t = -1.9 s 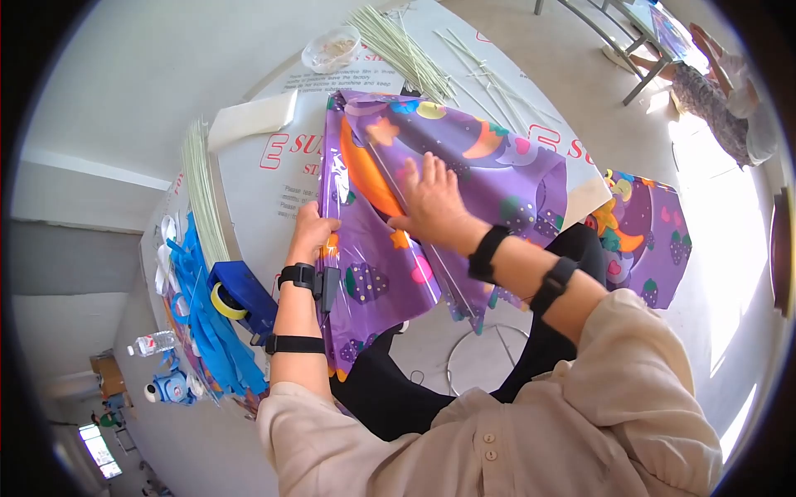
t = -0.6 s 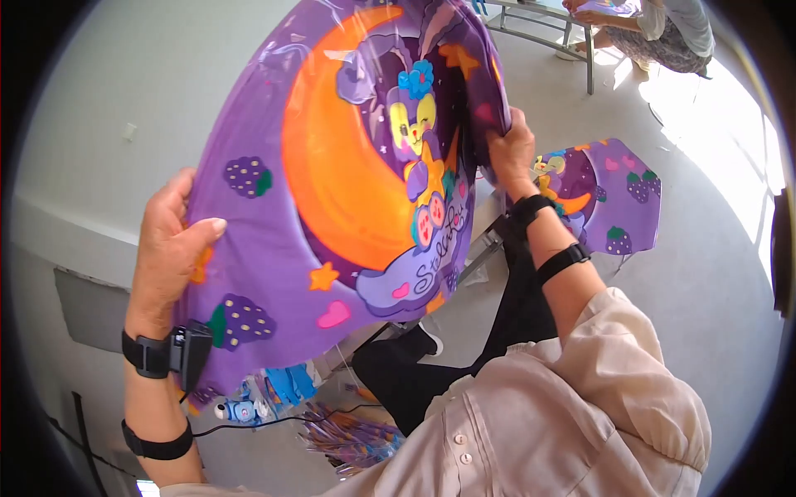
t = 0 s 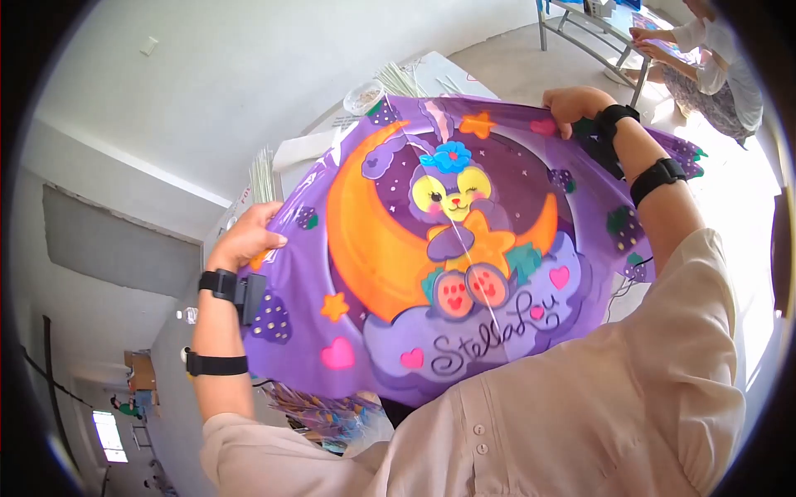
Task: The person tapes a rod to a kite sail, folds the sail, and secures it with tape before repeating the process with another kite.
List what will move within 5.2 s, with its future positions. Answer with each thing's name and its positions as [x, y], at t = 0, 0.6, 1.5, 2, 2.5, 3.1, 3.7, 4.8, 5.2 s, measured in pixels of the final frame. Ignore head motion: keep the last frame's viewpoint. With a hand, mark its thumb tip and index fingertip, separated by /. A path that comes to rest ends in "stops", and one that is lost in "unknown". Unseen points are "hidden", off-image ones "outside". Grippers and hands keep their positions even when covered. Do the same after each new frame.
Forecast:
stack of purple cartoon kite sails: [454, 236] [434, 199] [428, 199] [427, 193] [417, 197] [423, 197] [394, 192] [383, 198] [351, 201]
left hand: [280, 238]/[292, 209] [321, 237]/[328, 218] [340, 221]/[338, 210] [342, 223]/[335, 214] [344, 217]/[331, 207] [389, 164]/[392, 163] [330, 156]/[329, 157] [283, 157]/[278, 155] [276, 149]/[266, 155]
right hand: [560, 125]/[546, 112] [495, 97]/[481, 88] [474, 107]/[467, 108] [479, 114]/[466, 102] [437, 199]/[428, 167] [449, 164]/[460, 146] [427, 164]/[427, 145] [414, 197]/[404, 174] [364, 187]/[368, 162]

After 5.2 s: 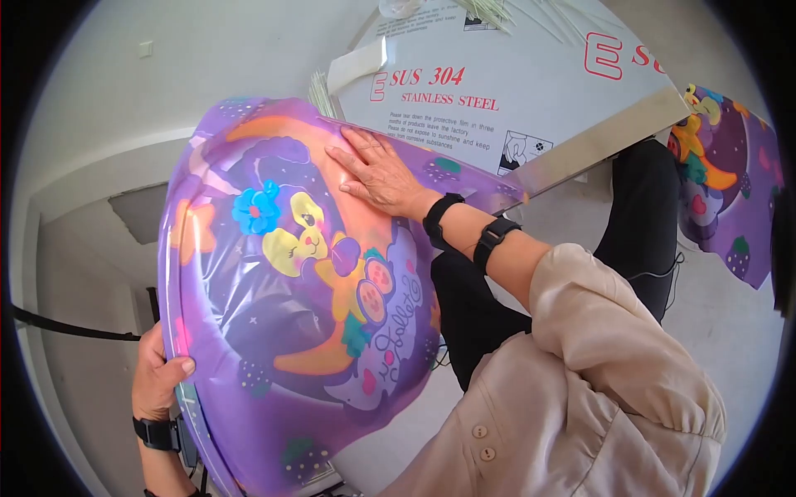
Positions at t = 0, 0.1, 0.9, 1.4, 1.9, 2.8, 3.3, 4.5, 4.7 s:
stack of purple cartoon kite sails: [317, 273] [305, 289] [404, 243] [502, 104] [495, 108] [447, 162] [447, 161] [448, 164] [451, 158]
blue tape dispenser with yellow tape: [292, 276] [292, 276] [292, 276] [292, 276] [292, 276] [292, 276] [346, 243] [352, 194] [352, 194]
single thin white rod: hidden hidden hidden hidden hidden hidden hidden [399, 247] [359, 209]
left hand: [195, 366]/[195, 328] [189, 396]/[185, 352] [262, 237]/[267, 209] [447, 56]/[451, 55] [478, 75]/[467, 81] [375, 253]/[369, 246] [387, 241]/[370, 251] [406, 275]/[402, 273] [373, 278]/[370, 277]
right hand: [339, 187]/[328, 147] [324, 191]/[311, 150] [433, 257]/[404, 252] [463, 210]/[445, 222] [442, 221]/[429, 231] [438, 223]/[425, 225] [456, 232]/[450, 240] [459, 234]/[453, 243] [452, 257]/[454, 267]

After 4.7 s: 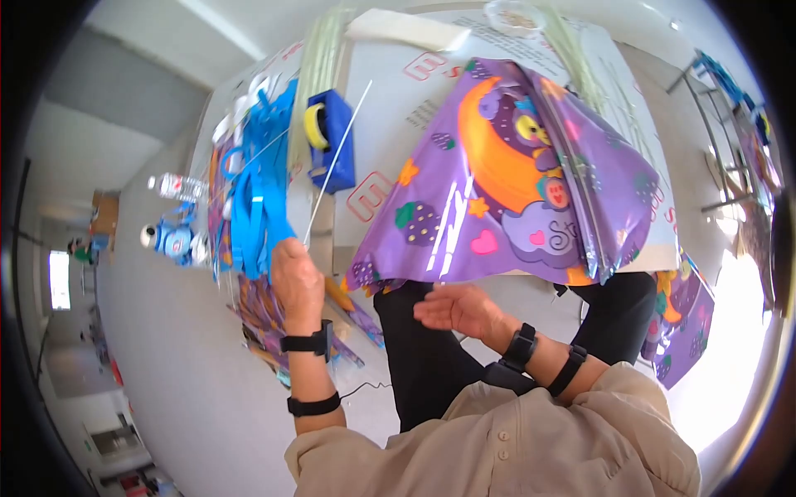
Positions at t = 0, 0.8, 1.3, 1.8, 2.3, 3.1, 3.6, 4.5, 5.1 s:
stack of purple cartoon kite sails: [522, 180] [540, 176] [521, 191] [518, 190] [518, 189] [525, 175] [525, 172] [527, 173] [526, 180]
single thin white rod: [338, 155] [370, 90] stops
small bunch of thin pale rods: [618, 93] [618, 93] [618, 93] [641, 79] [604, 47] [591, 45] stops
large bundle of thin pale rods: [570, 52] [570, 52] [570, 52] [570, 52] [570, 52] [563, 41] [560, 34] [568, 40] [568, 40]
left hand: [308, 253]/[307, 250] [416, 157]/[403, 155] [415, 175]/[408, 163] [412, 174]/[404, 159] [415, 173]/[404, 161] [422, 166]/[409, 155] stops
right hand: [440, 284]/[427, 296] [637, 171]/[644, 159] [644, 147]/[660, 149] [637, 121]/[637, 121] [599, 73]/[609, 80] [581, 94]/[592, 94] [584, 82]/[583, 83] [577, 97]/[572, 93] [589, 104]/[599, 108]

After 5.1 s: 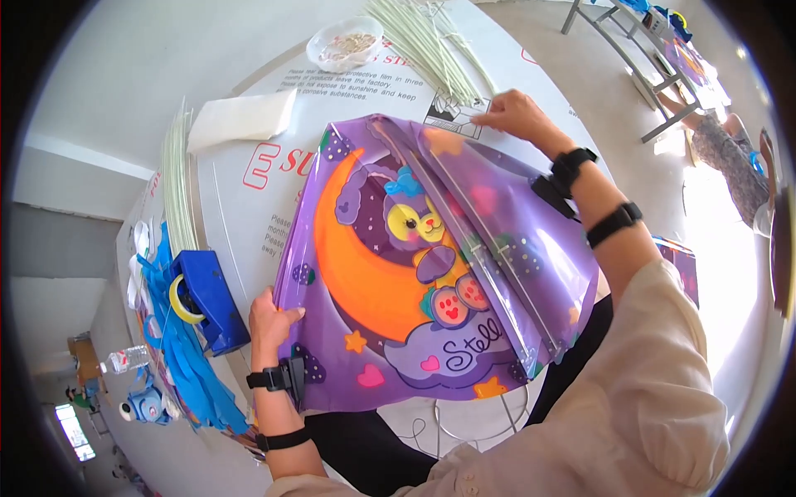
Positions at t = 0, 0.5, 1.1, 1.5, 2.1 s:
stack of purple cartoon kite sails: [429, 261] [452, 253] [430, 305] stops
left hand: [300, 311]/[287, 298] [311, 296]/[302, 282] [303, 374]/[283, 353] [295, 374]/[282, 362] [295, 385]/[270, 370]
right hand: [481, 129]/[497, 126] [539, 165]/[538, 137] [524, 275]/[541, 223] [562, 181]/[578, 146] [566, 170]/[572, 139]

